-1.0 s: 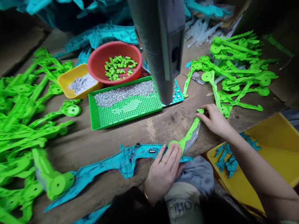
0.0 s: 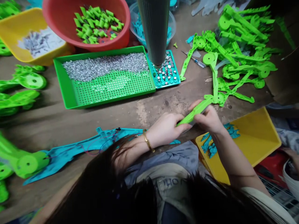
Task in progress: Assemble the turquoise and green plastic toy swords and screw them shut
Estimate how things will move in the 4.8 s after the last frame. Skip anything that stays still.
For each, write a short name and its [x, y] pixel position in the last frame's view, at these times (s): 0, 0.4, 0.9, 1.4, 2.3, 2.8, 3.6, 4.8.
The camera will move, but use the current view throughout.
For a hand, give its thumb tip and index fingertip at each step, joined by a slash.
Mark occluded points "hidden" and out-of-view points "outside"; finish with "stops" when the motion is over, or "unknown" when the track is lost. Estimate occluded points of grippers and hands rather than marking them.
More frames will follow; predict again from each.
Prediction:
turquoise toy shell half with wires: [107, 138] [107, 138] [101, 141] [103, 143] [107, 138] [100, 157] [119, 152] [121, 144]
green toy blade arm: [192, 114] [193, 115] [194, 115] [203, 114] [192, 115] [161, 129] stops
green toy blade arm: [12, 154] [8, 156] [4, 163] [1, 170] [12, 159] [16, 177] stops
left hand: [191, 126]/[186, 129] [182, 132]/[178, 132] [178, 137]/[168, 133] [172, 136]/[164, 131] [172, 134]/[163, 134] [152, 135]/[150, 123] [99, 162]/[102, 153] [130, 144]/[121, 131]
right hand: [189, 116]/[189, 112] [184, 123]/[185, 116] [179, 133]/[180, 121] [178, 132]/[182, 123] [191, 117]/[188, 105] [196, 88]/[199, 80] [126, 132]/[126, 127] [124, 123]/[119, 121]

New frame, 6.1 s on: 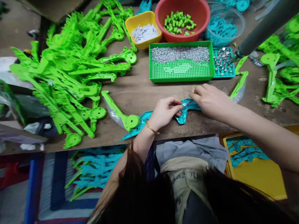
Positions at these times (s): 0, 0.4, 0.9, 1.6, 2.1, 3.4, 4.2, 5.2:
turquoise toy shell half with wires: [183, 110] [184, 110] [184, 112] [184, 112] [185, 111] [186, 108] [185, 104] [183, 103]
left hand: [182, 107]/[183, 106] [183, 106]/[185, 106] [184, 105]/[187, 104] [184, 106]/[189, 103] [182, 110]/[190, 100] [185, 105]/[186, 107] stops
right hand: [198, 99]/[192, 99] [195, 99]/[197, 102] [189, 102]/[186, 102] [195, 104]/[188, 102] [195, 98]/[191, 101] [192, 93]/[188, 93] [185, 100]/[184, 101] [187, 100]/[183, 102]

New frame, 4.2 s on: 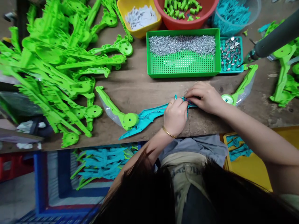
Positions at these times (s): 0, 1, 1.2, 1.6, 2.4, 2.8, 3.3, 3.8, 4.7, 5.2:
green toy blade arm: [243, 87] [243, 87] [243, 87] [243, 87] [243, 87] [243, 87] [243, 87] [243, 87] [247, 88] [257, 85]
left hand: [188, 104]/[187, 106] [188, 104]/[188, 107] [188, 104]/[188, 107] [188, 105]/[189, 104] [190, 104]/[188, 105] [191, 104]/[191, 102] [189, 104]/[190, 102] [186, 107]/[186, 106] [178, 117]/[180, 109] [190, 123]/[186, 108]
right hand: [187, 99]/[185, 100] [189, 99]/[184, 100] [188, 101]/[186, 101] [189, 99]/[187, 94] [195, 100]/[194, 101] [195, 99]/[194, 99] [196, 97]/[195, 96] [202, 103]/[197, 99] [235, 102]/[230, 98] [227, 106]/[224, 103]

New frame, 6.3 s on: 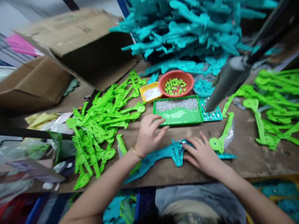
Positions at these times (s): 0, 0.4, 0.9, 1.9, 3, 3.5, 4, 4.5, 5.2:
turquoise toy shell cover half: hidden hidden [160, 75] [103, 112] [99, 113] [106, 109] [128, 140] [149, 169] [173, 189]
small green peg: hidden hidden hidden hidden [154, 162] [153, 165] [167, 189] outside outside
left hand: [167, 127]/[166, 121] [189, 75]/[187, 66] [156, 89]/[164, 85] [131, 151]/[132, 135] [123, 140]/[142, 139] [128, 139]/[146, 134] unknown
right hand: [185, 155]/[182, 145] [196, 147]/[190, 140] [200, 125]/[194, 120] [172, 86]/[175, 83] [151, 166]/[152, 164] [153, 162]/[155, 158] [160, 142]/[162, 147] [173, 83]/[171, 84] [137, 158]/[130, 161]

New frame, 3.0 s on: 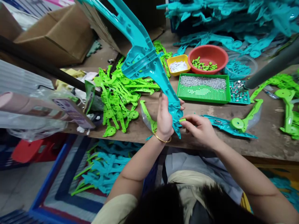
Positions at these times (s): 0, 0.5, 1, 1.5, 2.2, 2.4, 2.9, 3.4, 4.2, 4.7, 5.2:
turquoise toy shell half with wires: [206, 120] [206, 120] [206, 120] [206, 120] [206, 120] [206, 120] [206, 120] [206, 120] [206, 120] [198, 125] [199, 121]
turquoise toy shell cover half: [146, 59] [150, 58] [165, 96] [177, 127] [203, 141] [204, 144] [203, 139] [211, 93] [171, 111] [189, 90] [190, 90]
small green peg: [183, 121] [182, 122] [199, 138] [228, 164] [226, 178] [226, 183] [225, 195] [216, 140] hidden hidden hidden
small green peg: hidden hidden hidden hidden hidden hidden [176, 105] hidden hidden [213, 116] [213, 116]
right hand: [181, 122]/[180, 122] [185, 118]/[183, 118] [194, 102]/[191, 110] [203, 57]/[201, 58] [175, 108]/[170, 109] [176, 112]/[172, 113] [188, 109]/[183, 101] [213, 90]/[205, 90] [204, 115]/[194, 97] [211, 100]/[210, 88] [179, 133]/[177, 131]

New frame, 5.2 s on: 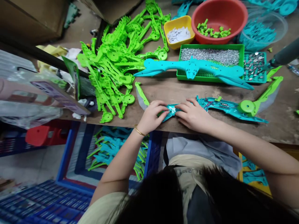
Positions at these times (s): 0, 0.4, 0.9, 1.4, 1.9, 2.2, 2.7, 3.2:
turquoise toy shell half with wires: [202, 105] [205, 104] [202, 104] [206, 104] [211, 104] stops
left hand: [168, 112]/[169, 111] [168, 111]/[168, 112] [168, 111]/[169, 112] [169, 111]/[170, 110] [178, 110]/[179, 107] [178, 107]/[179, 107] [179, 106]/[180, 107] [176, 106]/[179, 109]
right hand: [179, 118]/[177, 116] [180, 107]/[179, 108] [176, 115]/[176, 112] [182, 105]/[181, 106] [185, 105]/[184, 105] [185, 105]/[184, 106] [184, 104]/[184, 106] [184, 102]/[183, 104]

